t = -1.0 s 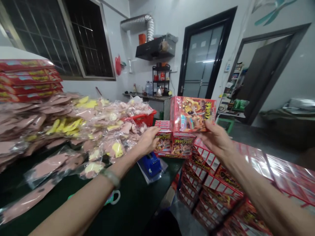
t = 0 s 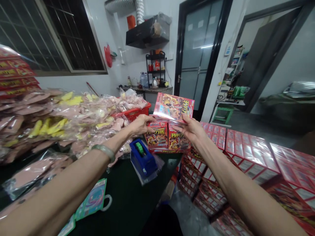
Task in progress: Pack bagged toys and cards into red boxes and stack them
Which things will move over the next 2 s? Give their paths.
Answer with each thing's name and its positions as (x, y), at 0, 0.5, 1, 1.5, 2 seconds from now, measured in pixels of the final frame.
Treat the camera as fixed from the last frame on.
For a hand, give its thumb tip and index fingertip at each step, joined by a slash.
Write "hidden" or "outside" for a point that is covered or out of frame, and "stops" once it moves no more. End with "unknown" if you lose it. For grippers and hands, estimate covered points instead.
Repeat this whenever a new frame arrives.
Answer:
red toy box: (174, 108) (173, 109) (161, 115) (154, 122) hidden
left hand: (154, 132)/(156, 125) (156, 139)/(158, 133) (153, 137)/(155, 129) (153, 137)/(149, 115) (154, 137)/(155, 124)
right hand: (181, 113)/(185, 116) (184, 111)/(190, 108) (167, 113)/(164, 106) (158, 124)/(157, 114) (154, 136)/(155, 122)

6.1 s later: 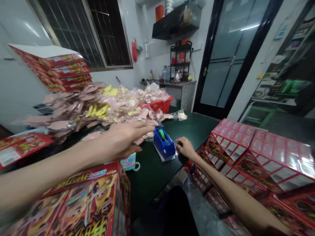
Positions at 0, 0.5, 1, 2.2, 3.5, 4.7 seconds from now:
blue tape dispenser: (164, 143) (166, 143) (164, 117) (156, 110) (163, 114) (175, 128)
stack of clear plastic bags: (167, 157) (167, 152) (165, 143) (173, 132) (171, 144) (180, 151)
left hand: (146, 147)/(160, 134) (165, 145)/(171, 144) (162, 122)/(162, 115) (157, 114)/(154, 107) (164, 116)/(162, 110) (171, 133)/(173, 126)
right hand: (177, 144)/(176, 143) (162, 159)/(165, 157) (166, 147)/(169, 148) (177, 138)/(177, 132) (176, 149)/(174, 139) (191, 175)/(187, 178)

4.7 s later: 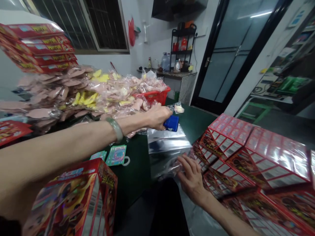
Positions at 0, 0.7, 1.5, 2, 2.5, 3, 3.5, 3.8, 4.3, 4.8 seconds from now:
blue tape dispenser: (168, 122) (165, 134) (163, 132) (158, 143) stops
single clear plastic bag: (167, 167) (179, 168) (220, 210) outside hidden hidden hidden hidden hidden hidden
left hand: (164, 127)/(166, 120) (172, 153)/(184, 142) (172, 151)/(177, 145) (215, 153)/(208, 144) unknown
right hand: (181, 172)/(177, 175) (188, 185)/(183, 174) outside outside unknown

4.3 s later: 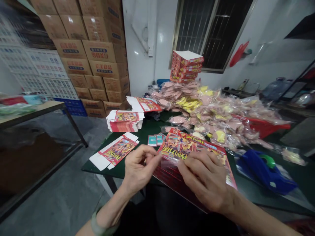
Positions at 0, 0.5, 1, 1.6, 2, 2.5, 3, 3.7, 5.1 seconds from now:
single clear plastic bag: (171, 172) (168, 174) (188, 197) (191, 219) (186, 219) (198, 226) (181, 194) (172, 199) (184, 205)
left hand: (158, 153)/(154, 155) (159, 153)/(168, 169) (182, 184)/(181, 191) (189, 196)/(188, 212) (183, 180)/(185, 206) (196, 232)/(195, 177) (177, 168)/(173, 170) (167, 183)/(168, 193) (179, 191)/(183, 205)
right hand: (188, 172)/(178, 167) (179, 175)/(170, 164) (207, 200)/(192, 188) (202, 203)/(190, 191) (199, 220)/(182, 201) (201, 193)/(199, 206) (190, 172)/(191, 180) (184, 181)/(174, 175) (189, 179)/(188, 189)

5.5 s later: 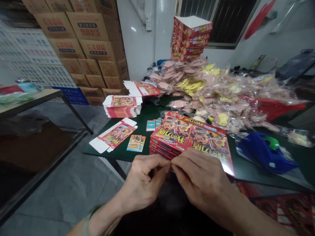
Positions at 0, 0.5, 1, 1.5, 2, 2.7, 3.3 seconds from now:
single clear plastic bag: (171, 184) (175, 184) (173, 187) (169, 183) (170, 188) (164, 191) (173, 194)
left hand: (170, 166)/(171, 177) (168, 171)/(178, 175) (167, 170)/(178, 171) (165, 163)/(172, 161) (163, 171)/(174, 173) (157, 172)/(171, 175) (167, 174)/(172, 180)
right hand: (178, 165)/(174, 173) (182, 163)/(178, 169) (178, 165)/(176, 174) (176, 168)/(173, 158) (172, 166)/(173, 175) (169, 174)/(173, 182) (181, 166)/(182, 175)

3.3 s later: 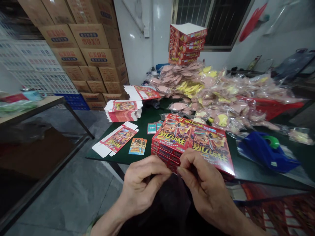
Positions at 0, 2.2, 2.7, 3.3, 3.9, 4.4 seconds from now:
single clear plastic bag: (175, 193) (195, 168) (196, 154) (195, 153) stops
left hand: (169, 174)/(173, 180) (173, 123)/(169, 122) (169, 123)/(164, 121) stops
right hand: (182, 167)/(183, 175) (273, 231)/outside (262, 160)/(248, 169) (271, 152)/(247, 161) (253, 153)/(253, 165) (262, 152)/(243, 161)

